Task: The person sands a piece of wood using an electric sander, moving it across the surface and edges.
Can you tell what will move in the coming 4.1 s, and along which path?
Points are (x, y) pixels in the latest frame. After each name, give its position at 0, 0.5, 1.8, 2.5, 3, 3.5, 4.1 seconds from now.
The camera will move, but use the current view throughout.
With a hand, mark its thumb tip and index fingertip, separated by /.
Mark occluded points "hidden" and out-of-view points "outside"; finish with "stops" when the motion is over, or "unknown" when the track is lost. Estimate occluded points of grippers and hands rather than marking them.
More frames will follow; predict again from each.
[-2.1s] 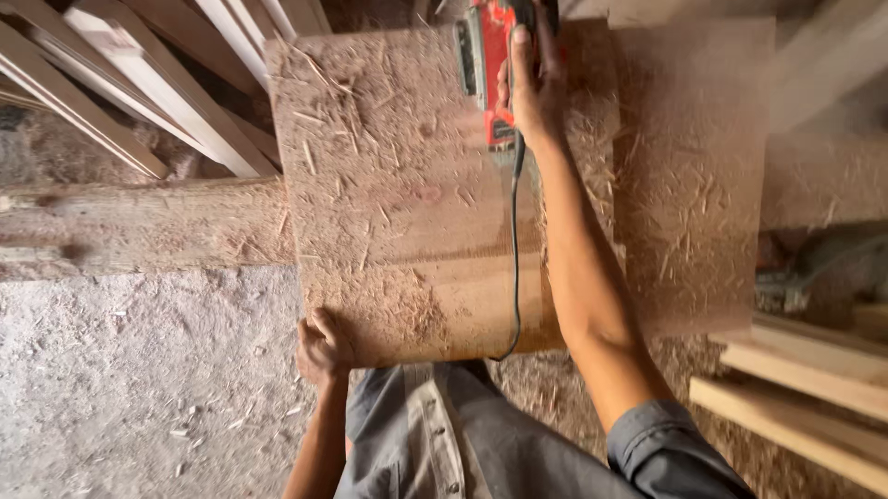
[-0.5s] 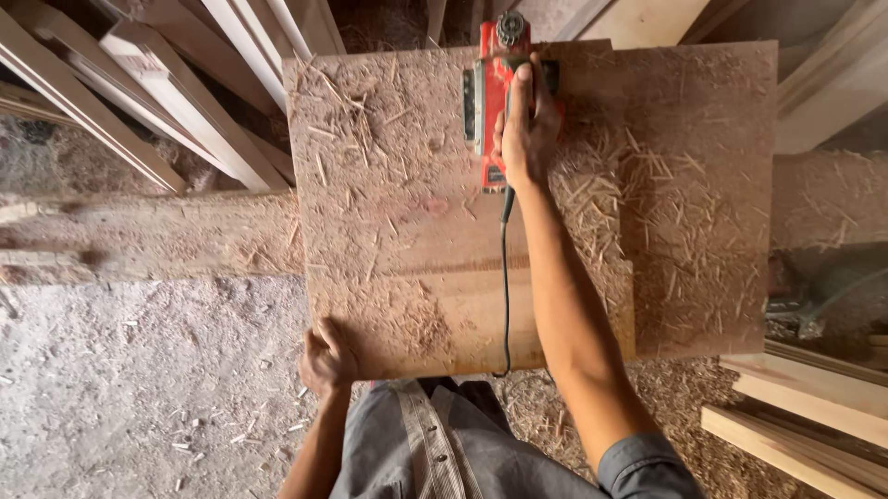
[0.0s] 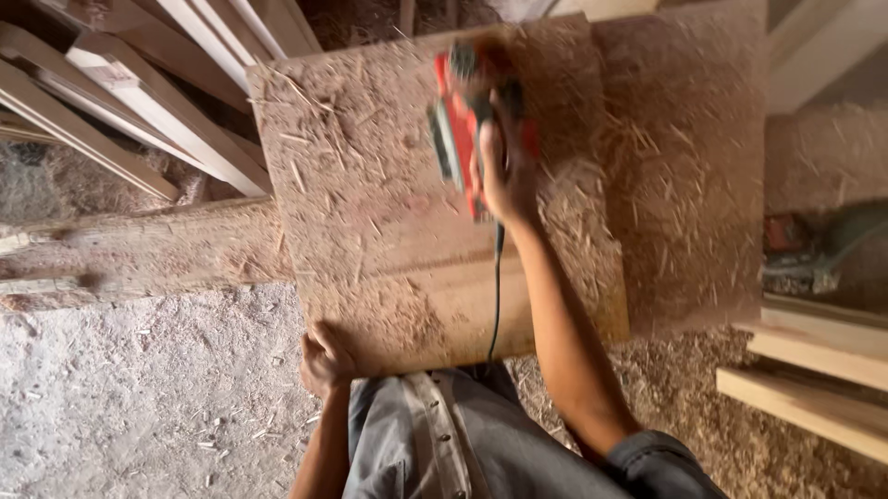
red electric planer-sander: (479, 128) (553, 401) (524, 122) (541, 344) (520, 154) (496, 67) (529, 290)
left hand: (318, 324)/(318, 338) (304, 322)/(307, 339) (314, 328)/(318, 344) (298, 311)/(301, 334) (320, 319)/(326, 338) (325, 320)/(331, 339) (310, 323)/(314, 340)
right hand: (487, 134)/(492, 95) (569, 435)/(567, 402) (532, 125)/(545, 83) (550, 375)/(557, 339) (526, 146)/(535, 118) (515, 41)/(507, 19) (547, 312)/(532, 309)

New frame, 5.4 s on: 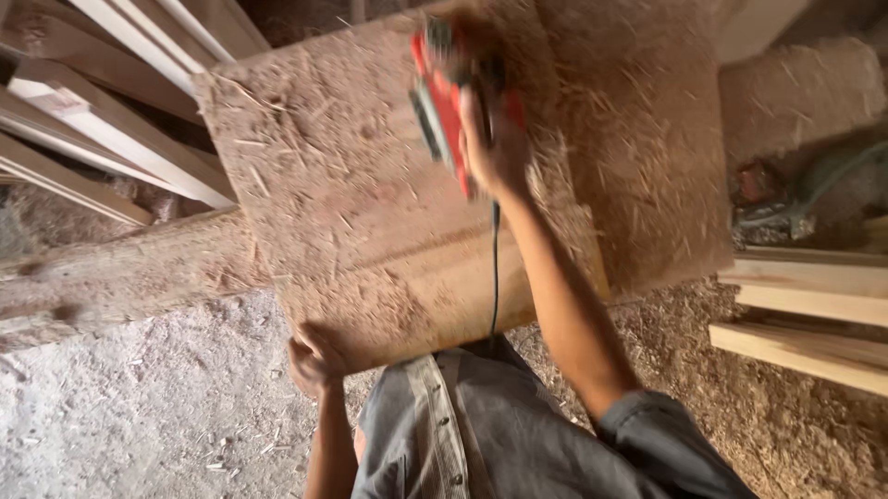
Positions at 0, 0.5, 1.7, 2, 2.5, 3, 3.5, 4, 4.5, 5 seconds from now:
red electric planer-sander: (462, 108) (566, 369) (510, 62) (554, 265) (557, 268) (533, 116) (497, 36) (485, 56) (548, 321) (583, 270)
left hand: (301, 326)/(303, 339) (280, 310)/(288, 333) (301, 326)/(309, 348) (283, 317)/(291, 337) (287, 314)/(296, 338) (303, 320)/(311, 339) (311, 313)/(318, 332) (303, 316)/(310, 333) (289, 301)/(275, 314) (534, 264)/(535, 233)
right hand: (469, 102)/(463, 122) (579, 393)/(582, 362) (526, 58)/(510, 50) (570, 293)/(551, 261) (571, 281)/(550, 259) (554, 94)/(525, 87) outside/(496, 3) (494, 47)/(479, 67) (563, 342)/(555, 311) (511, 321)/(518, 277)

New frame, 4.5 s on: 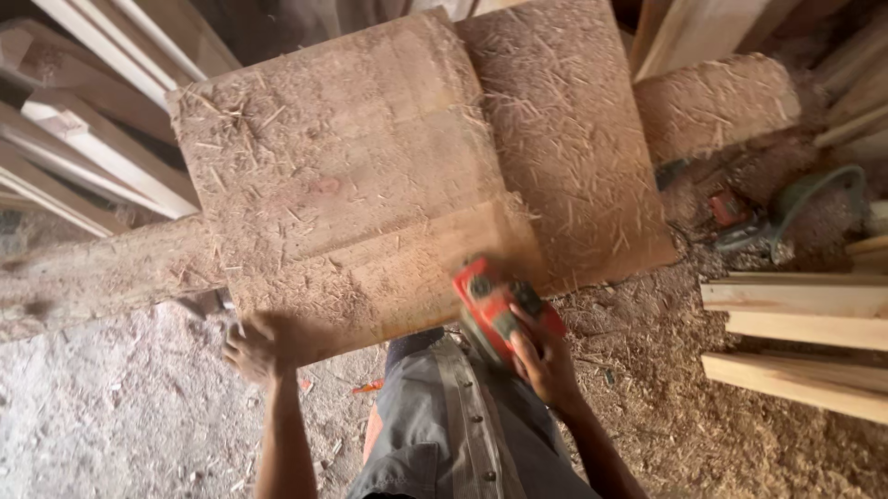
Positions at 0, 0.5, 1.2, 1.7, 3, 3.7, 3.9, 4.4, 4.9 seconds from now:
red electric planer-sander: (502, 312) (528, 257) (496, 259) (494, 269) (557, 290) (471, 26) (485, 67) (543, 295) (489, 94)
left hand: (260, 306)/(247, 321) (481, 252)/(482, 224) (455, 281)/(437, 289) (447, 285)/(441, 294) (397, 236)/(355, 220) (409, 247)/(374, 228) (406, 250)/(372, 231) (395, 244)/(357, 226) (401, 249)/(368, 229)
right hand: (516, 330)/(510, 303) (464, 308)/(470, 268) (466, 314)/(467, 311) (464, 334)/(472, 342) (579, 302)/(572, 282) outside/(473, 1) (493, 63)/(490, 37) (564, 320)/(558, 295) (504, 75)/(486, 80)

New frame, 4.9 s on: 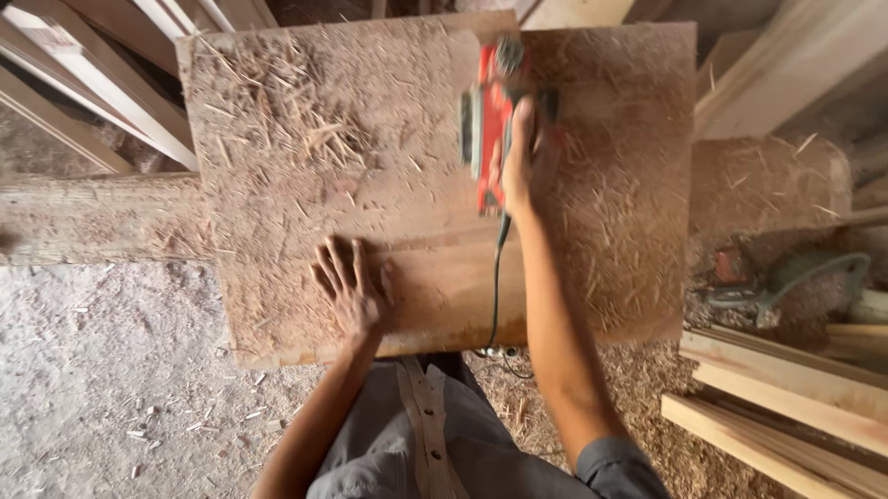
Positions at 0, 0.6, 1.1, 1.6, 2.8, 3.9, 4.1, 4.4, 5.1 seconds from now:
red electric planer-sander: (505, 125) (498, 178) (545, 354) (538, 108) (543, 288) (530, 214) (540, 347) (529, 320) (531, 10)
left hand: (384, 264)/(352, 238) (384, 262)/(351, 234) (374, 263)/(340, 237) (391, 268)/(358, 241) (384, 262)/(351, 236) (397, 270)/(365, 242) (393, 272)/(362, 243) (388, 275)/(365, 243) (397, 266)/(373, 234)
right hand: (526, 110)/(504, 106) (508, 189)/(493, 165) (565, 384)/(562, 353) (565, 85)/(545, 96) (553, 303)/(561, 271) (551, 230)/(541, 191) (563, 383)/(559, 346) (539, 344)/(543, 309) outside

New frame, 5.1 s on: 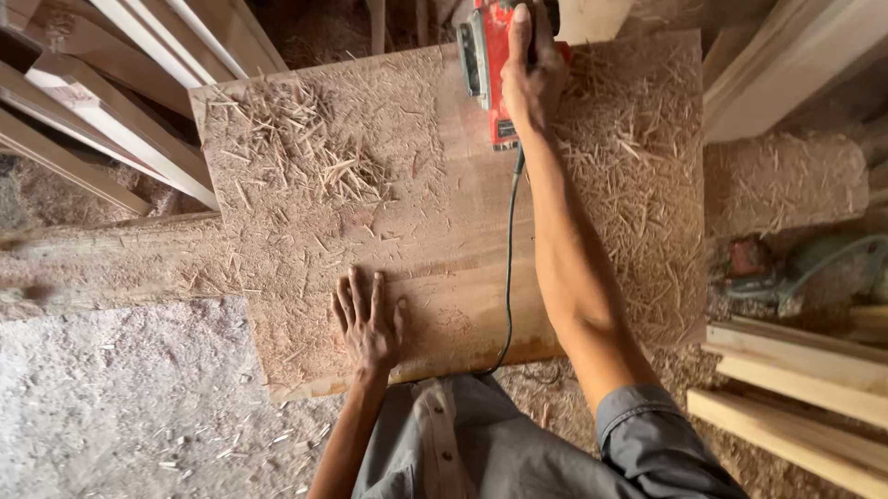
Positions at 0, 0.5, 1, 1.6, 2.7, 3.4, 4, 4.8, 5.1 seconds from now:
red electric planer-sander: (508, 55) (534, 297) (541, 366) (504, 159) (622, 473) (664, 461) (691, 370) (675, 382) (662, 381)
joined wooden plank panel: (388, 215) (388, 215) (388, 215) (388, 215) (388, 215) (388, 215) (421, 253) (423, 291) (423, 291)
left hand: (400, 301)/(374, 271) (387, 288)/(361, 260) (377, 300)/(350, 267) (397, 323)/(370, 291) (391, 327)/(363, 304) (415, 339)/(416, 329) (249, 249)/(250, 244) (401, 227)/(363, 211) (386, 202)/(358, 189)
right hand: (519, 26)/outside (551, 300)/(549, 265) (550, 371)/(536, 373) (506, 128)/(510, 154) (672, 474)/(650, 474) (729, 462)/(696, 462) (696, 374)/(666, 371) (743, 403)/(715, 392) (732, 388)/(700, 384)

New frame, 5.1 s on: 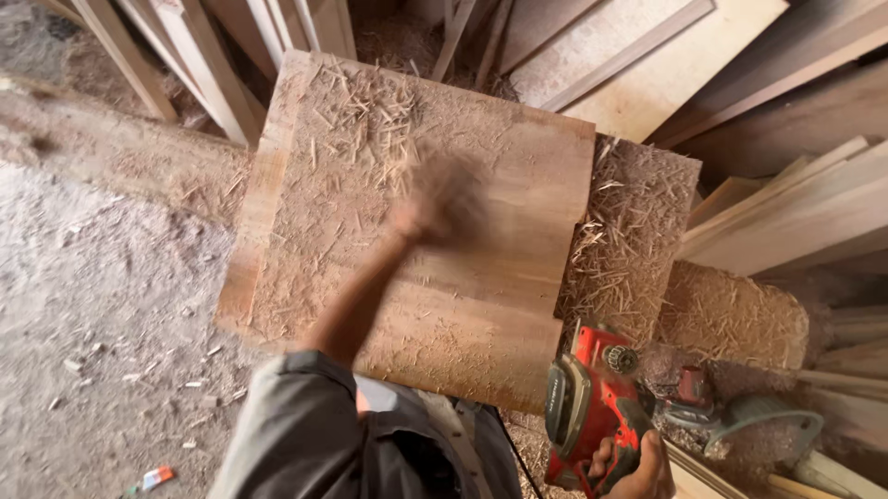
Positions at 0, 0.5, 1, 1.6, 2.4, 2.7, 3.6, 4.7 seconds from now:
red electric planer-sander: (597, 409) (618, 347) (518, 272) (513, 259) (513, 289) (520, 318) (506, 299) (486, 379)
joined wooden plank panel: (423, 229) (423, 229) (423, 229) (424, 241) (419, 266) stops
left hand: (412, 163)/(391, 142) (269, 268)/(237, 268) (321, 383)/(340, 361) (329, 306)/(344, 293) (425, 339)/(420, 331) (495, 314)/(464, 297) (480, 270)/(458, 273) (538, 431)/(530, 424)
right hand: (656, 429)/(628, 422) (667, 343)/(649, 345) (542, 259)/(533, 247) (545, 236)/(537, 249) (528, 262)/(534, 280) (530, 314)/(513, 286) (513, 290)/(495, 276) (495, 352)/(503, 357)

